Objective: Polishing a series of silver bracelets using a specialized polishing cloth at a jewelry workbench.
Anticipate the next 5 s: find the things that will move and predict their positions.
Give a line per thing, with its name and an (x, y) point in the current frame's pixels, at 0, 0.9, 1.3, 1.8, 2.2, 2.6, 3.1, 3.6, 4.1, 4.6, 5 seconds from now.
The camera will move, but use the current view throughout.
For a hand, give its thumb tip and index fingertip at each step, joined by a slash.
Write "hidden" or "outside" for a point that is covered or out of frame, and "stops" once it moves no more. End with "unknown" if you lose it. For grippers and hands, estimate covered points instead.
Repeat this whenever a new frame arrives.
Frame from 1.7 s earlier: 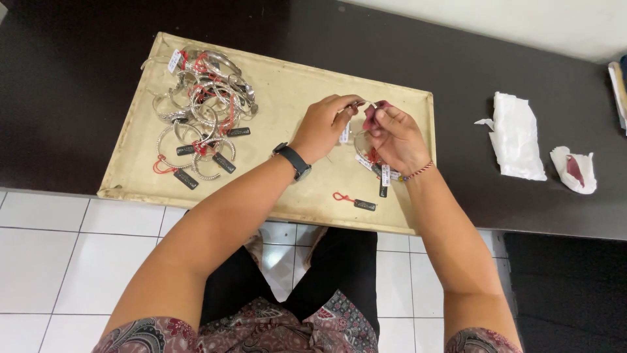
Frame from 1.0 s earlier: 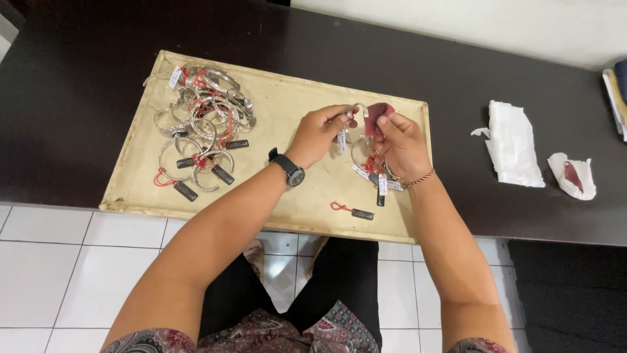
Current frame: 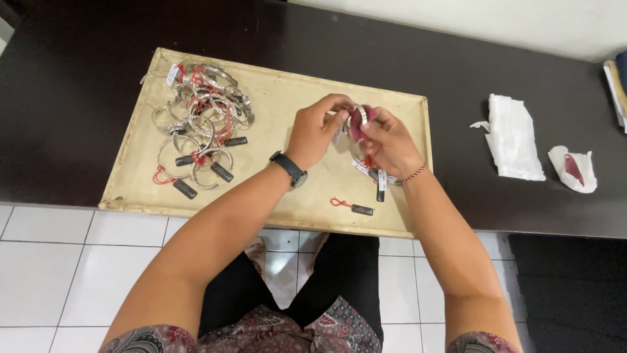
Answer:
left hand: (345, 111)/(353, 103) (352, 120)/(362, 108) (351, 120)/(363, 109) (347, 119)/(362, 108) (350, 116)/(361, 105) (348, 114)/(362, 105) (353, 112)/(359, 108) (353, 111)/(358, 104) (365, 133)/(360, 104) (372, 146)/(370, 111) (371, 147)/(371, 113)
right hand: (360, 125)/(368, 120) (350, 130)/(354, 135) (352, 126)/(358, 133) (355, 123)/(360, 129) (353, 127)/(359, 129) (357, 127)/(362, 127) (360, 132)/(363, 130) (359, 128)/(363, 130) (363, 124)/(366, 123) (368, 123)/(369, 128) (367, 123)/(369, 129)

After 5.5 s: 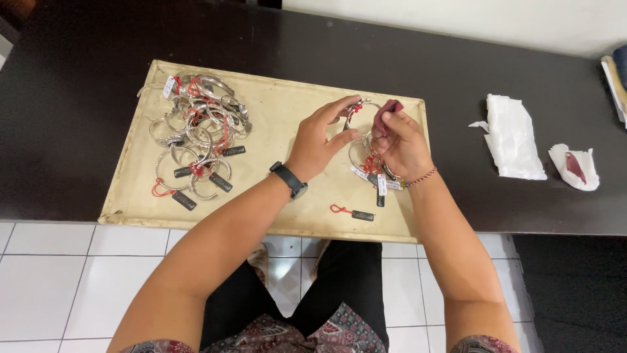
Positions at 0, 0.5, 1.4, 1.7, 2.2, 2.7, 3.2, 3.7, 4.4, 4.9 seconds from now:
silver bracelet with purple stones: (362, 112) (351, 122) (344, 119) (348, 122) (348, 121) (339, 133) (339, 129) (339, 122) (340, 124) (340, 128)
maroon polishing cloth: (386, 116) (371, 122) (356, 138) (370, 122) (353, 138) (349, 139) (350, 136) (349, 136) (353, 134) (348, 136)
left hand: (361, 132)/(357, 96) (345, 125)/(358, 106) (339, 115)/(350, 108) (348, 120)/(352, 116) (339, 111)/(352, 106) (346, 117)/(349, 119) (338, 116)/(349, 115) (334, 111)/(345, 111) (337, 112)/(345, 110) (342, 120)/(348, 114)
right hand: (384, 114)/(384, 119) (372, 122)/(376, 134) (354, 139)/(360, 144) (372, 122)/(375, 134) (355, 134)/(361, 141) (345, 144)/(354, 147) (345, 143)/(354, 147) (347, 143)/(356, 143) (352, 140)/(363, 142) (349, 142)/(363, 149)

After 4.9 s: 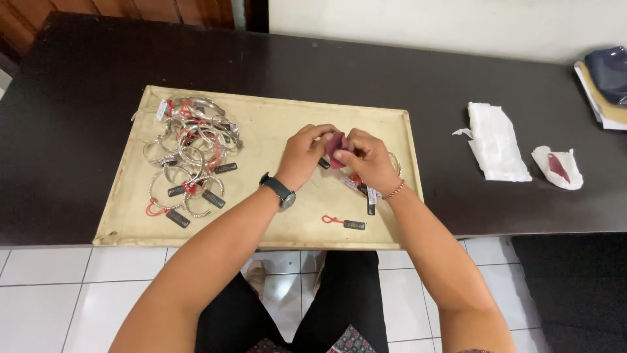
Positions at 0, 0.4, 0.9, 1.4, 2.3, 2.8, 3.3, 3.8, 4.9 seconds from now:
maroon polishing cloth: (336, 149) (338, 147) (340, 149) (349, 140) (349, 142) (355, 134) (346, 147) (356, 134) (351, 140)
left hand: (329, 134)/(335, 128) (320, 125)/(328, 121) (321, 126)/(329, 123) (326, 124)/(330, 122) (327, 132)/(338, 129) (339, 139)/(341, 135) (340, 147)/(343, 135) (348, 149)/(345, 132) (340, 144)/(343, 142)
right hand: (337, 155)/(352, 160) (338, 152)/(347, 155) (339, 152)/(349, 154) (349, 144)/(355, 149) (347, 143)/(355, 148) (360, 134)/(364, 144) (342, 147)/(355, 157) (359, 130)/(365, 145) (349, 143)/(354, 135)

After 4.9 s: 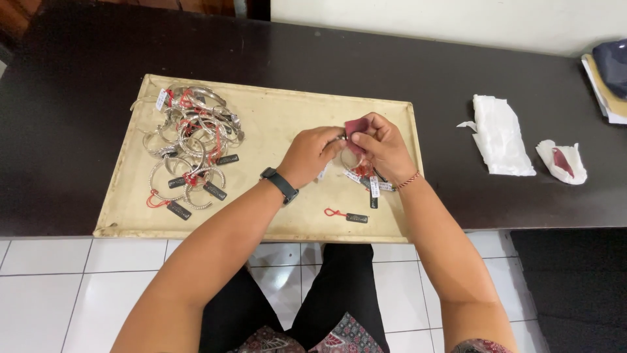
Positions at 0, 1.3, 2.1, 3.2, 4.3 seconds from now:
maroon polishing cloth: (356, 133) (352, 141) (347, 139) stops
left hand: (345, 138)/(348, 135) (342, 136)/(338, 144) stops

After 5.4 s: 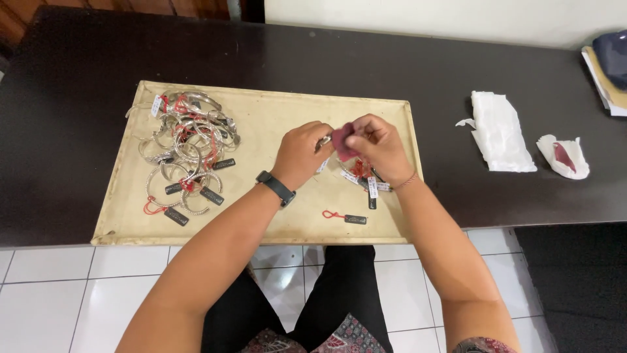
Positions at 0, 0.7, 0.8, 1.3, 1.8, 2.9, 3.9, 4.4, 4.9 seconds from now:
silver bracelet with purple stones: (329, 138) (343, 131) (344, 130) (344, 126) (345, 127) (347, 136) (343, 125) (343, 125) (334, 117)
maroon polishing cloth: (344, 141) (347, 137) (347, 137) (353, 135) (352, 134) (354, 136) (353, 128) (352, 131) (359, 129)
left hand: (334, 141)/(333, 141) (337, 133)/(339, 146) (338, 132)/(339, 148) (336, 131)/(340, 149) (342, 138)/(339, 155) (345, 151)/(344, 155) (341, 143)/(340, 147) (341, 144)/(336, 148) (334, 137)/(335, 140)
right hand: (347, 139)/(354, 129) (351, 136)/(357, 122) (348, 136)/(356, 121) (354, 129)/(361, 122) (353, 132)/(351, 117) (356, 128)/(359, 130) (355, 127)/(360, 123) (352, 131)/(358, 128) (361, 125)/(363, 121)

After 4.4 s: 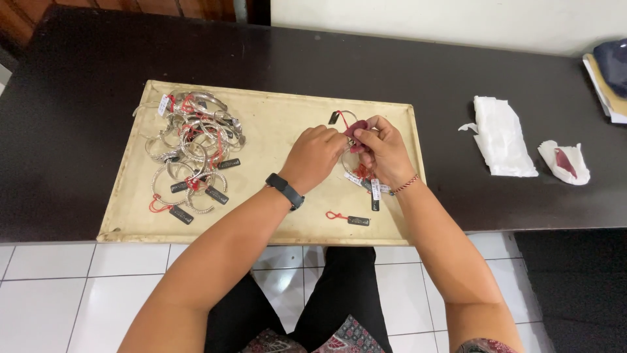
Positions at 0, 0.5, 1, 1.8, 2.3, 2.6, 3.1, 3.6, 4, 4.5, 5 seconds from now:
silver bracelet with purple stones: (348, 127) (339, 119) (343, 130) (339, 124) (343, 128) (348, 123) (333, 113) (331, 109) (326, 116) (323, 128) (325, 131)
maroon polishing cloth: (357, 133) (363, 131) (357, 137) (353, 134) (360, 140) (363, 139) (363, 119) (337, 128) (337, 135) (330, 149) (330, 155)
left hand: (345, 145)/(340, 150) (338, 139)/(339, 142) (342, 147)/(343, 146) (339, 143)/(339, 147) (345, 136)/(345, 145) (341, 131)/(346, 143) (313, 112)/(324, 123) (311, 109)/(321, 121) (311, 113)/(319, 127) (310, 115)/(320, 125) (329, 125)/(325, 139)
right hand: (356, 133)/(362, 130) (365, 127)/(367, 123) (350, 134)/(355, 126) (346, 136)/(355, 119) (352, 133)/(356, 122) (360, 128)/(367, 121) (370, 111)/(375, 104) (340, 115)/(340, 116) (341, 123)/(340, 131) (329, 137)/(334, 147) (327, 148)/(330, 150)

